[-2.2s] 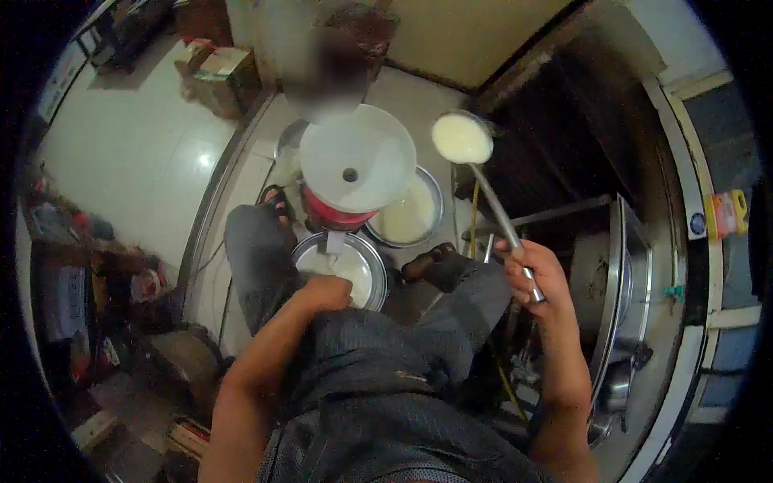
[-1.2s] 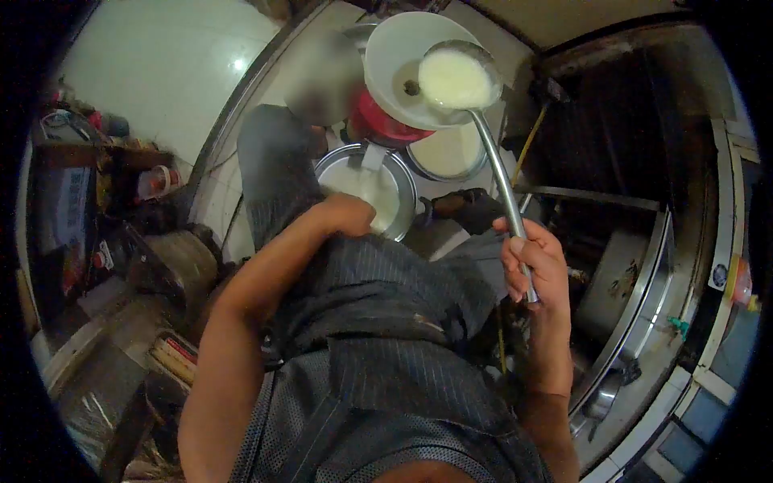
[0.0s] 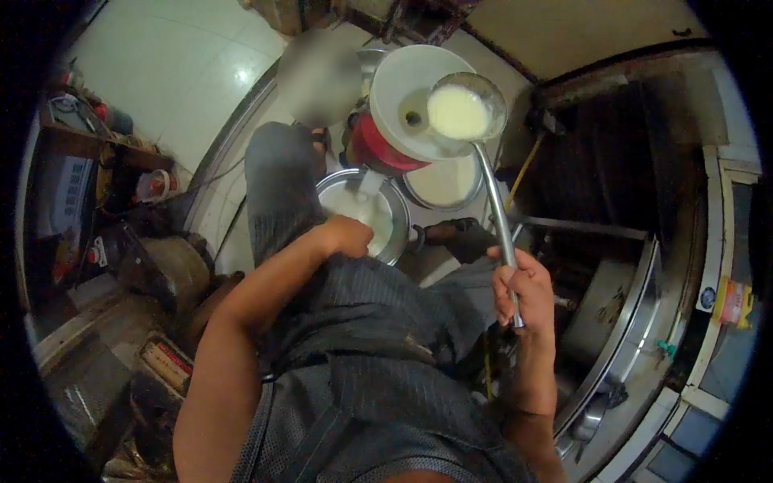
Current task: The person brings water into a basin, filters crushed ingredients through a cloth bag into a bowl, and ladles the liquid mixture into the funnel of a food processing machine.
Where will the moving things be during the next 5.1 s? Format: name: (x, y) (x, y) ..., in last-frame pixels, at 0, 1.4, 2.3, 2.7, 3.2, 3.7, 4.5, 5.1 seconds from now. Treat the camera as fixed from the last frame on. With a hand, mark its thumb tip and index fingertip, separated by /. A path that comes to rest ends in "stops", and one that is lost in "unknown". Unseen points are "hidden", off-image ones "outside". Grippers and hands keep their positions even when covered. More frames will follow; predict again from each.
long-handled metal ladle: (486, 161) (490, 158) (492, 157) (493, 156) (494, 156) (490, 155) (524, 162) (462, 189)
left hand: (358, 249)/(357, 245) (361, 251)/(360, 245) (361, 251)/(361, 244) (360, 250)/(360, 244) (358, 250)/(359, 245) (363, 253)/(361, 244) (368, 250)/(361, 244) (374, 244)/(367, 242)

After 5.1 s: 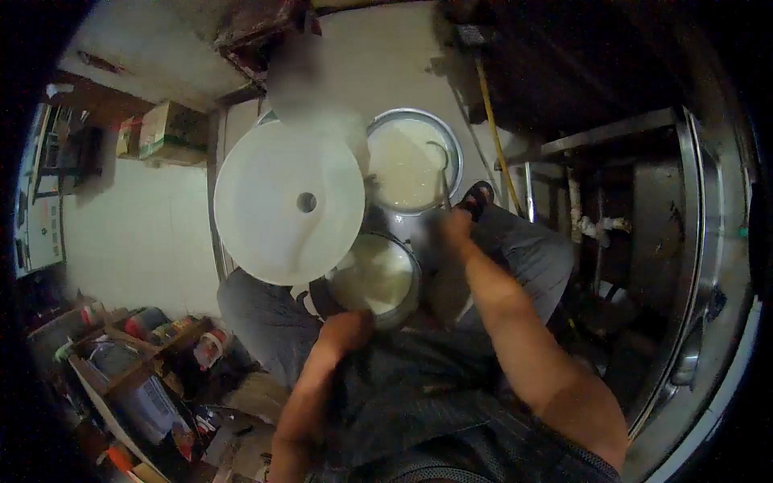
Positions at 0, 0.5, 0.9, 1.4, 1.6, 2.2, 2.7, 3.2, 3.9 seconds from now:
long-handled metal ladle: (440, 175) (417, 195) (418, 195) (449, 197) (451, 214) (328, 282) (325, 300) (333, 293) (338, 291)
right hand: (445, 219)/(449, 218) (419, 243)/(422, 247) (433, 247)/(433, 251) (479, 267)/(474, 266) (509, 294)/(497, 287) (462, 394)/(442, 368) (433, 393)/(419, 370) (437, 388)/(424, 366) (439, 388)/(427, 364)

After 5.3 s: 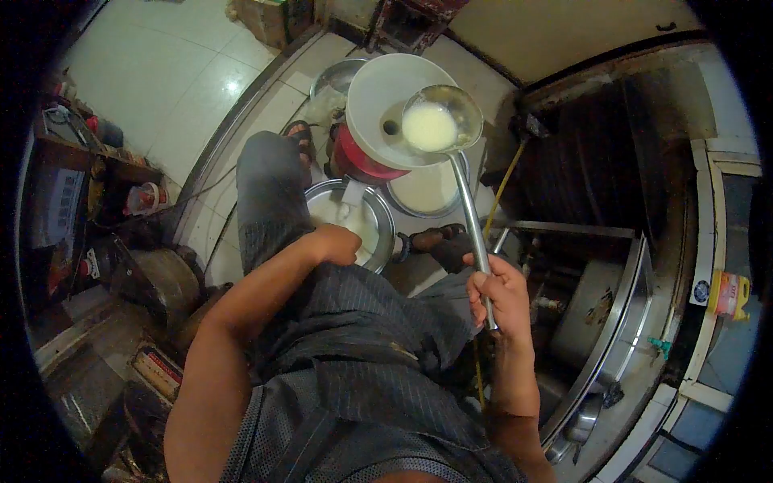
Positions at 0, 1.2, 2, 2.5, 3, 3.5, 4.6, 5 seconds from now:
long-handled metal ladle: (460, 171) (463, 169) (461, 168) (460, 167) (461, 164) (472, 159) (425, 202) (438, 192)

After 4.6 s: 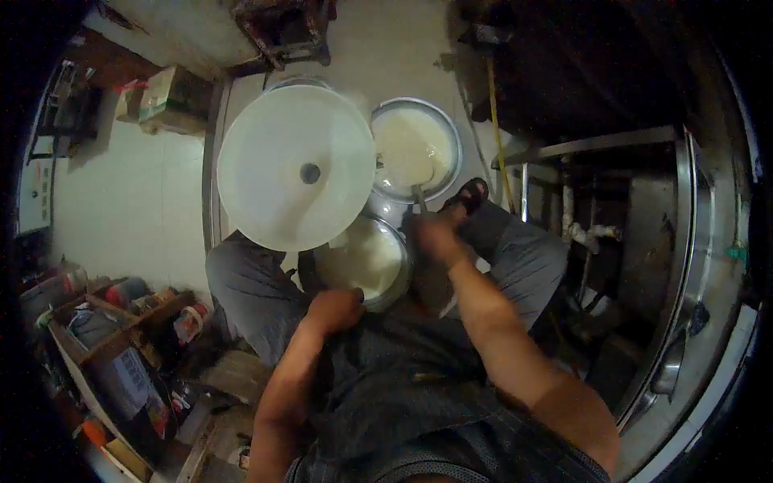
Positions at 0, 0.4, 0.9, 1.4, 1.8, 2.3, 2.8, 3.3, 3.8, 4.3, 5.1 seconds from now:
long-handled metal ladle: (418, 190) (420, 178) (445, 167) (467, 186) (401, 210) (335, 267) (344, 267) (343, 263) (347, 260) (348, 257) (351, 253)
left hand: (361, 308)/(355, 302) (361, 312)/(357, 304) (359, 312)/(357, 305) (359, 312)/(356, 302) (355, 319)/(352, 310) (347, 323)/(347, 313) stops
right hand: (415, 231)/(416, 229) (422, 224)/(424, 228) (459, 228)/(460, 231) (522, 270)/(508, 270) (517, 347)/(493, 326) (436, 371)/(421, 350) (432, 367)/(423, 348) (433, 366)/(424, 346) (434, 362)/(424, 343) stops

